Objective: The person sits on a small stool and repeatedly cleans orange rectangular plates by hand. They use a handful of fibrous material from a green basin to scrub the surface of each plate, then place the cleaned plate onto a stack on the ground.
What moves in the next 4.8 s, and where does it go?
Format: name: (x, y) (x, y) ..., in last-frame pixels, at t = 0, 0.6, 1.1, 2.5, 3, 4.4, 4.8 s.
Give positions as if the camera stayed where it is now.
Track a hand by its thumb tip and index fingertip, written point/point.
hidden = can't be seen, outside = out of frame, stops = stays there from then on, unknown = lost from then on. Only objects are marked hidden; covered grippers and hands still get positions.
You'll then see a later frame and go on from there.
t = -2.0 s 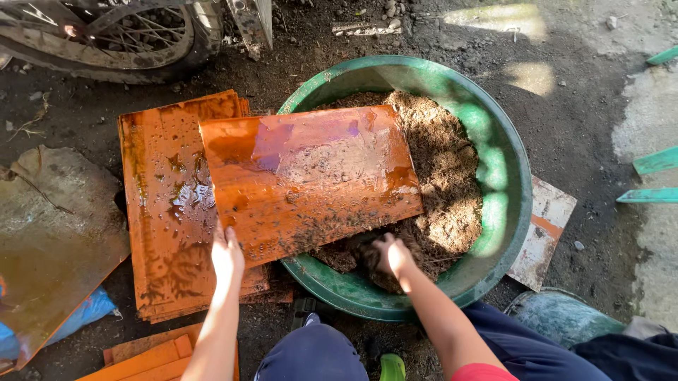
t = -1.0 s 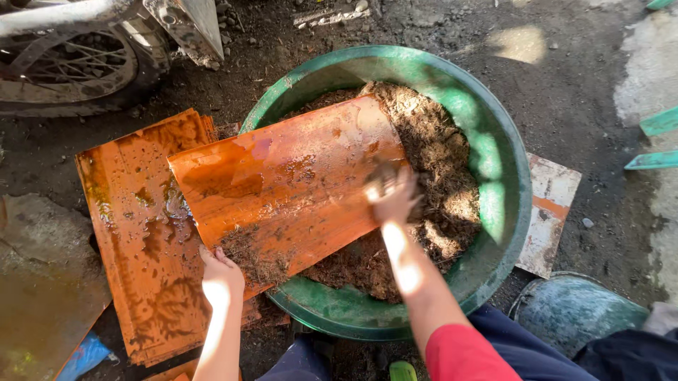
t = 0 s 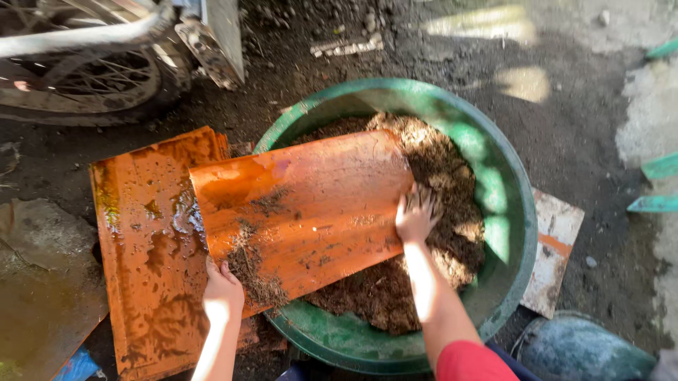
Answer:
handful of brown fibrous material: (422, 203) (280, 205) (430, 221) (322, 245) (400, 157) (350, 236) (409, 140)
right hand: (402, 195)/(418, 180) (259, 219)/(263, 190) (414, 220)/(424, 203) (309, 254)/(324, 224) (380, 148)/(394, 140) (330, 248)/(347, 222) (393, 137)/(404, 127)

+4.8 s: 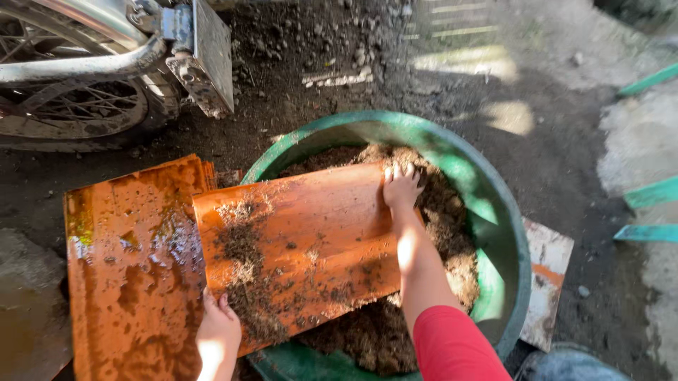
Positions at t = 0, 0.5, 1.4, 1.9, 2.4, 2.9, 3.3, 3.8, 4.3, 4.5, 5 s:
handful of brown fibrous material: (403, 173) (311, 196) (214, 247) (347, 280) (233, 192) (216, 266) (272, 179) (254, 230) (274, 317) (380, 283) (280, 267)
left hand: (223, 300)/(205, 291) (222, 296)/(206, 285) (182, 345)/(194, 319) (196, 329)/(197, 313) (217, 318)/(218, 308) (215, 319)/(216, 307) (217, 318)/(218, 308) (206, 325)/(203, 308) (185, 336)/(190, 315) (199, 332)/(196, 312) (203, 324)/(199, 307)
right hand: (387, 170)/(397, 160) (293, 199)/(297, 182) (198, 265)/(195, 248) (328, 291)/(326, 285) (219, 209)/(214, 196) (202, 286)/(198, 275) (269, 179)/(272, 171) (240, 219)/(250, 201) (262, 327)/(260, 310) (361, 281)/(367, 272) (270, 283)/(262, 266)

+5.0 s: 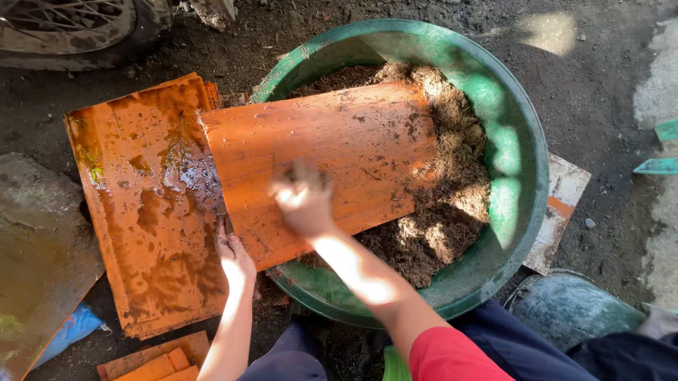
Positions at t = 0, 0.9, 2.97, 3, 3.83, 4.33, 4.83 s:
orange rectangular plate: (320, 167) (323, 173) (317, 174) (316, 176) (316, 176) (351, 160) (456, 114)
handful of brown fibrous material: (299, 182) (375, 112) (415, 194) (435, 189) (430, 215) (428, 231) (413, 243)
left hand: (227, 235)/(220, 221) (236, 231)/(230, 228) (240, 238)/(231, 225) (239, 237)/(230, 225) (218, 158)/(217, 164) unknown
right hand: (289, 197)/(281, 181) (373, 117)/(365, 115) (402, 190)/(405, 187) (410, 185)/(416, 180) (442, 181)/(448, 163) (396, 249)/(418, 213) (400, 255)/(403, 233)

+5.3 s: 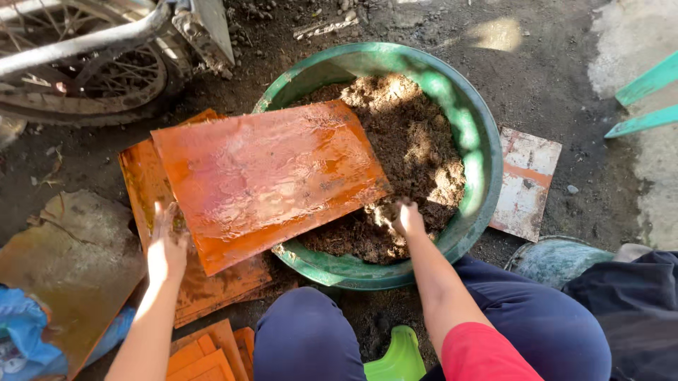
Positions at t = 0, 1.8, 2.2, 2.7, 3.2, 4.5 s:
orange rectangular plate: (270, 180) (300, 168) (300, 171) (306, 176) (308, 170) (303, 184)
handful of brown fibrous material: (397, 213) (410, 166) (331, 187) (367, 134) (262, 165) (399, 155)
left hand: (181, 231)/(178, 211) (239, 220)/(230, 217) (236, 221)/(227, 214) (240, 223)/(231, 222) (238, 219)/(230, 218) (231, 221)/(224, 219)
right hand: (393, 213)/(398, 197) (389, 165)/(400, 153) (333, 187)/(335, 177) (354, 142)/(368, 121) (251, 172)/(249, 146) (381, 147)/(401, 133)

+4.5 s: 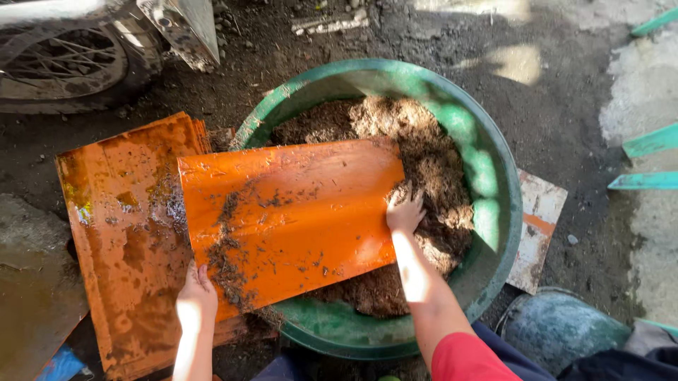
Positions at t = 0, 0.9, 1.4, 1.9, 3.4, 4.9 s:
orange rectangular plate: (292, 222) (302, 218) (309, 208) (299, 207) (300, 206) (308, 213)
handful of brown fibrous material: (407, 201) (396, 153) (318, 234) (275, 290) (346, 151) (259, 289)
left hand: (202, 269)/(193, 262) (210, 271)/(202, 266) (210, 258)/(212, 256) (200, 269)/(204, 242) (199, 270)/(207, 248) (177, 281)/(180, 253)
right hand: (387, 189)/(412, 176) (385, 149)/(392, 143) (313, 245)/(310, 226) (279, 309)/(259, 307) (334, 148)/(340, 130) (243, 294)/(241, 267)

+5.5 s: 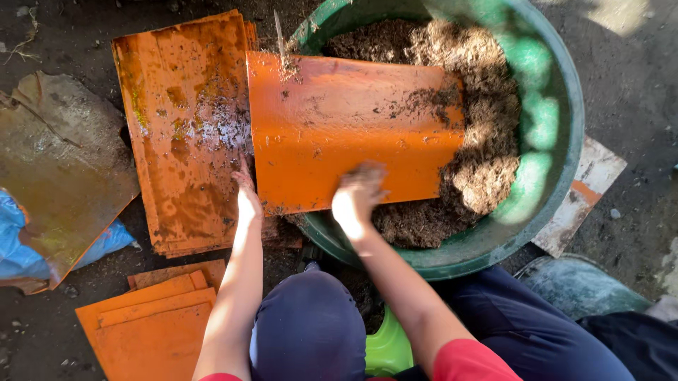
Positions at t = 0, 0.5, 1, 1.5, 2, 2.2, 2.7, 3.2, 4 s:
orange rectangular plate: (355, 132) (349, 137) (351, 139) (382, 107) (369, 130) (376, 149) (317, 130) (301, 132) (448, 203)
handful of brown fibrous material: (362, 180) (337, 197) (418, 218) (427, 211) (554, 93) outside (463, 121) (433, 191) (412, 228)
left hand: (220, 170)/(233, 147) (227, 163)/(227, 150) (253, 83)/(250, 90) (267, 20)/(262, 22) (286, 3)/outside (336, 30)/(319, 18) (180, 38)/(174, 31) (162, 50)/(152, 51) (465, 150)/(525, 80)
right hand: (349, 171)/(373, 159) (331, 206)/(323, 182) (403, 221)/(425, 201) (417, 220)/(417, 203) (535, 116)/(540, 76) (502, 6)/outside (468, 114)/(460, 107) (413, 195)/(423, 177) (411, 243)/(412, 216)

